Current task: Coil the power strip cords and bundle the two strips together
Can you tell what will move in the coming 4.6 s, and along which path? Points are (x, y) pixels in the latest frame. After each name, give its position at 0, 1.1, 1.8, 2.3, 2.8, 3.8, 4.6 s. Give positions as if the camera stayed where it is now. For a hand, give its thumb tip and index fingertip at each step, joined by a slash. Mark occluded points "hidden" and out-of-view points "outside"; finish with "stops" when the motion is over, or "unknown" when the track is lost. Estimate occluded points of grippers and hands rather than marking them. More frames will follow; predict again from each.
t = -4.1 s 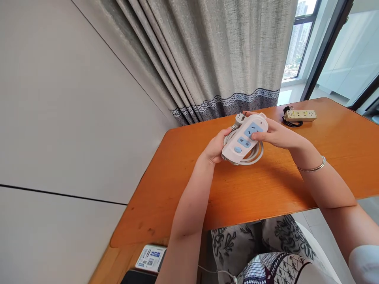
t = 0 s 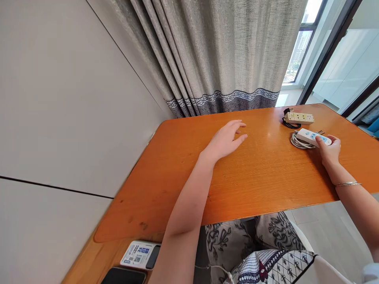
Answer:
left hand: (245, 135)/(247, 128) (249, 147)/(248, 151) (243, 162)/(247, 158) (242, 165)/(246, 158) stops
right hand: (316, 139)/(328, 137) (239, 165)/(238, 161) (243, 167)/(237, 165) (244, 170)/(237, 170) stops

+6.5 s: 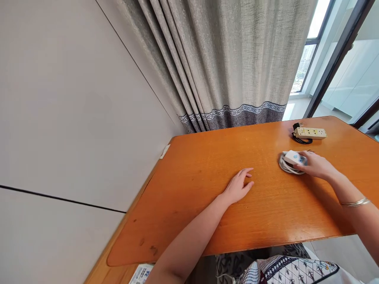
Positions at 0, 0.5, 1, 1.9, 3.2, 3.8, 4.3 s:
white power strip with blue sockets and white cord: (297, 159) (258, 164) (282, 151) (303, 148) (292, 151) (328, 148) (342, 143)
left hand: (251, 183)/(252, 170) (244, 172)/(236, 158) (213, 155)/(212, 154) (200, 164)/(192, 153) (230, 169)/(230, 160) (181, 150)/(184, 160) (149, 160)/(158, 168)
right hand: (293, 163)/(297, 155) (253, 159)/(255, 160) (280, 145)/(278, 146) (302, 143)/(300, 144) (287, 150)/(291, 145) (327, 144)/(325, 144) unknown

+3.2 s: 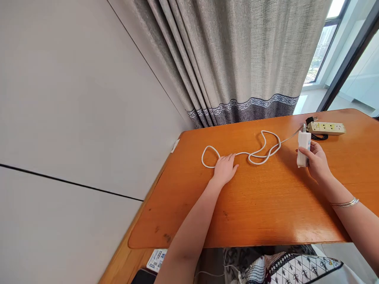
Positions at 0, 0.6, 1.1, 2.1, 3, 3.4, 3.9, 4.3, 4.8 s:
white power strip with blue sockets and white cord: (304, 148) (349, 146) (371, 142) (330, 140) (340, 152) (364, 149) (368, 150) (372, 150) (376, 148)
left hand: (238, 165)/(237, 156) (189, 145)/(193, 155) (160, 154)/(169, 162) (266, 203)/(265, 171) (215, 163)/(209, 155) (215, 157)/(209, 154) (201, 161)/(203, 157) (196, 162)/(199, 163) (211, 158)/(215, 158)
right hand: (299, 147)/(304, 141) (346, 141)/(344, 142) unknown

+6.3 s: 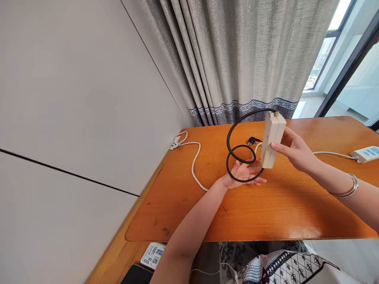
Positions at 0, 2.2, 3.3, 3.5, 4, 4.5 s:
white power strip with blue sockets and white cord: (366, 154) (366, 154) (359, 152) (274, 131) (269, 162) (265, 163)
cream-yellow power strip with black cord: (273, 140) (367, 161) (377, 166) (292, 155) (284, 175) (282, 175)
left hand: (237, 163)/(260, 162) (207, 150)/(200, 146) (241, 163)/(238, 159) (236, 155)/(235, 154) (236, 155)/(243, 157) (259, 175)/(257, 174)
right hand: (269, 144)/(266, 132) (361, 159)/(352, 154) (263, 133)/(263, 137) (253, 104)/(255, 106) (227, 28)/(221, 29) (242, 24)/(235, 18)

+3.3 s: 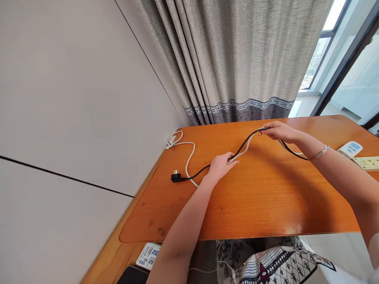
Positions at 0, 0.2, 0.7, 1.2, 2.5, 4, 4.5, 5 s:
white power strip with blue sockets and white cord: (350, 150) (271, 130) (263, 164) (259, 164) (240, 168) (238, 173) (243, 172) (245, 172)
cream-yellow power strip with black cord: (367, 163) (287, 154) (279, 174) (277, 174) (244, 189) (253, 201) (251, 203) (250, 207)
left hand: (237, 162)/(234, 158) (232, 154)/(232, 152) (232, 154)/(239, 156) (255, 173)/(253, 173) (223, 142)/(224, 157) (237, 156)/(239, 164) (239, 160)/(235, 167) (242, 161)/(238, 167)
right hand: (259, 132)/(259, 135) (248, 102)/(250, 105) (220, 25)/(213, 26) (235, 21)/(228, 15) (312, 133)/(313, 139) (218, 134)/(214, 136) (243, 156)/(231, 146) (247, 156)/(241, 151)

